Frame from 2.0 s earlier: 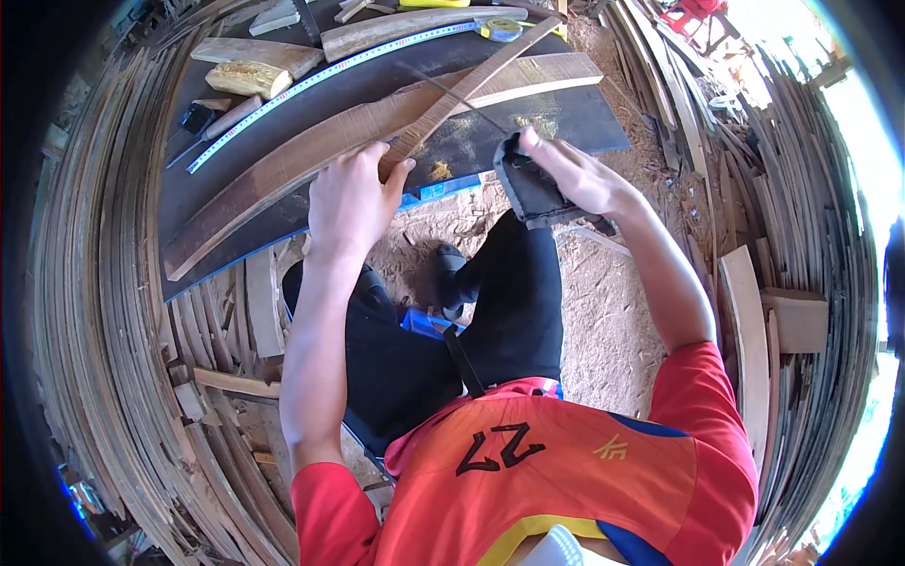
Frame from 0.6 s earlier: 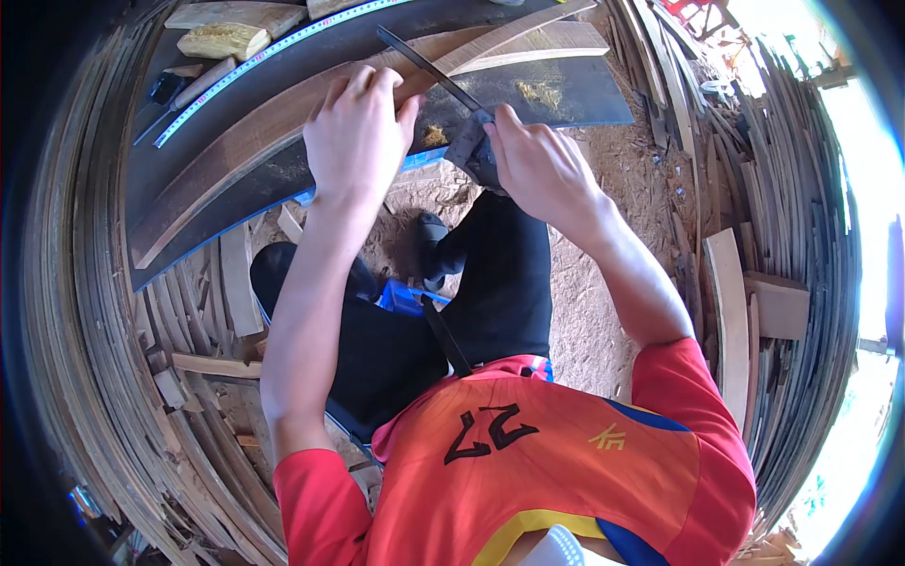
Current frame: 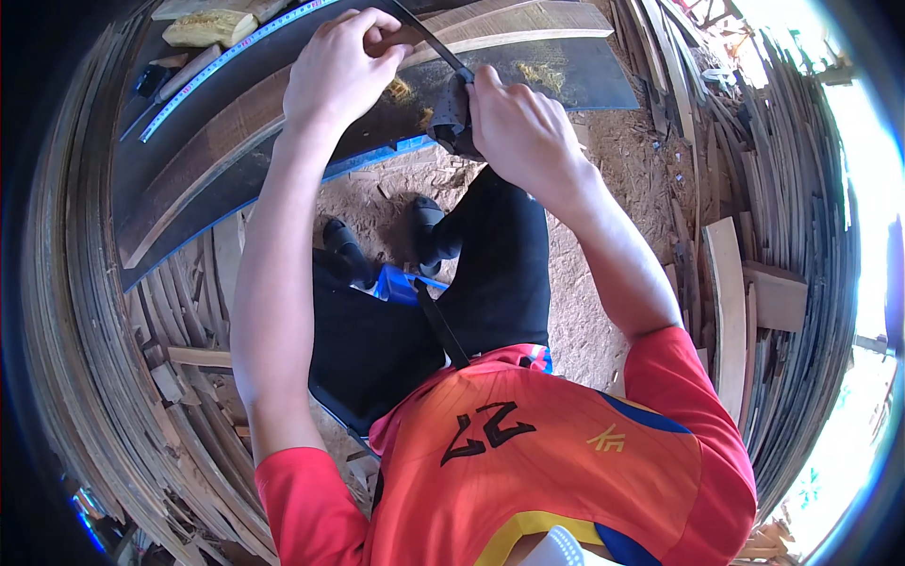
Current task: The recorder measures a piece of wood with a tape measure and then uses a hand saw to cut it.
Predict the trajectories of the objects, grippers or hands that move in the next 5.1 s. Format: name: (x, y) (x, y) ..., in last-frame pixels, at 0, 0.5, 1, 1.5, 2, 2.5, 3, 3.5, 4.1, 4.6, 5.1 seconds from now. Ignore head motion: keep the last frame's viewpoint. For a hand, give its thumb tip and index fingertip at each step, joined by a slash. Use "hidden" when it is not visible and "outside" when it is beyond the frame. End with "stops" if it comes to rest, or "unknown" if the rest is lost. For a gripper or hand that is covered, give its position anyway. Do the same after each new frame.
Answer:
hand saw with cloth-wrapped handle: (464, 74) (477, 90) (486, 87) (459, 58) (492, 101) (477, 74) (462, 58) (490, 102) (513, 104) (504, 84) (493, 88)
right hand: (485, 104)/(497, 101) (491, 113)/(508, 113) (492, 109)/(505, 108) (469, 85)/(486, 89) (489, 117)/(509, 117) (480, 96)/(500, 98) (471, 84)/(492, 90) (490, 120)/(510, 126) (528, 128)/(547, 147) (516, 107)/(528, 98) (499, 103)/(522, 105)

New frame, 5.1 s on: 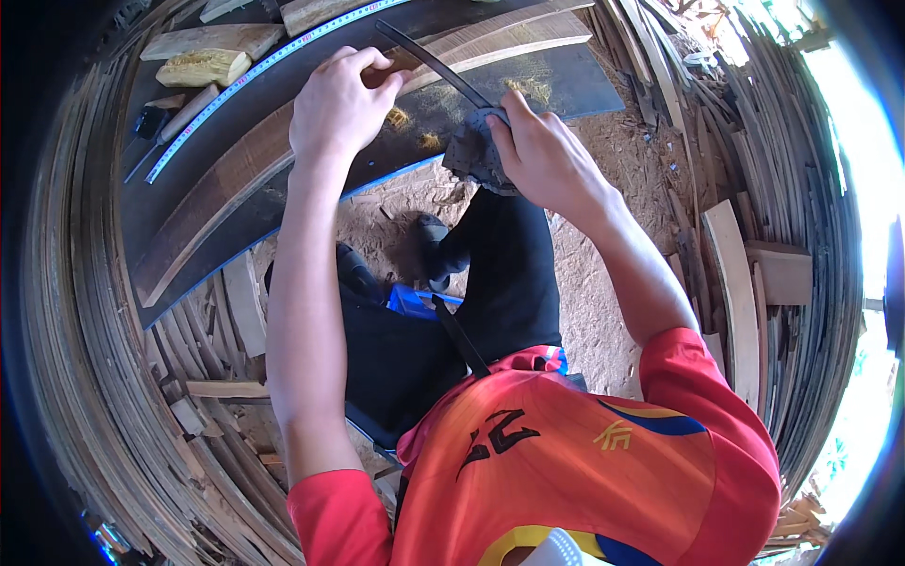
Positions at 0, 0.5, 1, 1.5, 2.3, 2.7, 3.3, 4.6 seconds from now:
hand saw with cloth-wrapped handle: (484, 106) (483, 106) (473, 110) (472, 105) (493, 125) (492, 124) (452, 89) (435, 118)
narrow wooden strip: (396, 64) (396, 68) (400, 71) (395, 68) (405, 69) (407, 61) (398, 66) (378, 90)
left hand: (400, 74)/(378, 68) (400, 74)/(378, 67) (404, 70)/(383, 63) (397, 70)/(377, 61) (403, 69)/(381, 59) (406, 67)/(386, 59) (401, 68)/(382, 61) (380, 86)/(363, 76)
right hand: (491, 121)/(513, 120) (490, 122)/(515, 130) (474, 125)/(499, 138) (467, 116)/(492, 128) (483, 135)/(506, 148) (485, 130)/(505, 143) (460, 115)/(480, 125) (437, 131)/(462, 146)

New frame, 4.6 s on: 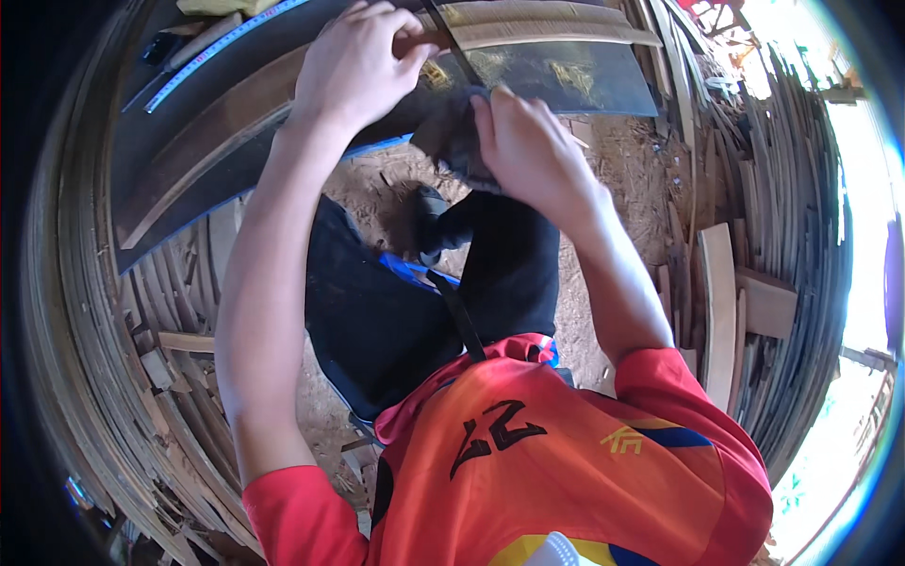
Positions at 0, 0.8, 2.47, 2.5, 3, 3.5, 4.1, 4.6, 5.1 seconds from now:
hand saw with cloth-wrapped handle: (474, 82) (454, 107) (451, 90) (441, 76) (450, 104) (482, 134) (440, 84) (481, 132) (436, 68)
narrow wooden strip: (417, 42) (379, 34) (402, 41) (401, 40) (391, 34) (390, 33) (398, 32) (404, 30) hidden
left hand: (421, 39)/(404, 25) (382, 40)/(368, 29) (392, 32)/(375, 25) (391, 32)/(375, 24) (394, 32)/(375, 22) (389, 34)/(369, 23) (388, 33)/(365, 20) (394, 32)/(374, 21) (393, 32)/(375, 18)
right hand: (475, 96)/(495, 117) (457, 129)/(480, 140) (475, 117)/(491, 142) (462, 100)/(482, 125) (464, 118)/(483, 131) (482, 138)/(500, 156) (461, 104)/(482, 127) (478, 125)/(505, 150) (459, 84)/(485, 111)

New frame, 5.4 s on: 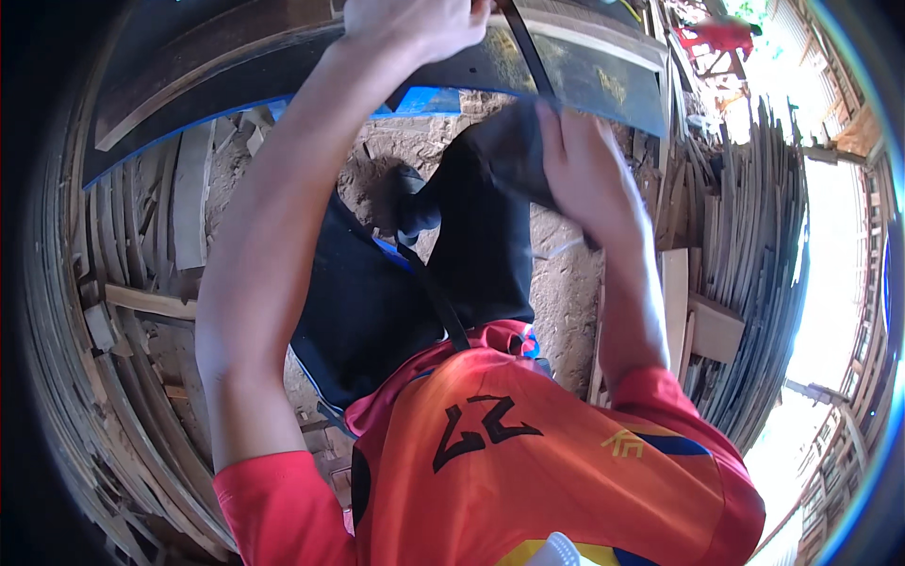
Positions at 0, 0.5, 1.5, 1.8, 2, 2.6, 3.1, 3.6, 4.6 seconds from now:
hand saw with cloth-wrapped handle: (544, 93) (513, 33) (571, 49) (659, 59) (659, 21) outside outside stops
narrow wooden strip: hidden hidden outside outside (373, 4) (225, 298) (239, 256) (505, 143) (447, 154)
yellow scrub brush: hidden hidden outside outside outside outside outside (600, 111) (590, 186)
left hand: outside outside outside outside outside (162, 318)/(162, 276) (194, 222)/(235, 204) (503, 132)/(503, 147) (460, 161)/(449, 158)
right hand: (537, 92)/(540, 119) (508, 55)/(520, 83) (546, 63)/(558, 91) (628, 66)/(636, 63) (640, 40)/(651, 35) outside outside (586, 112)/(588, 52) (540, 190)/(542, 145)

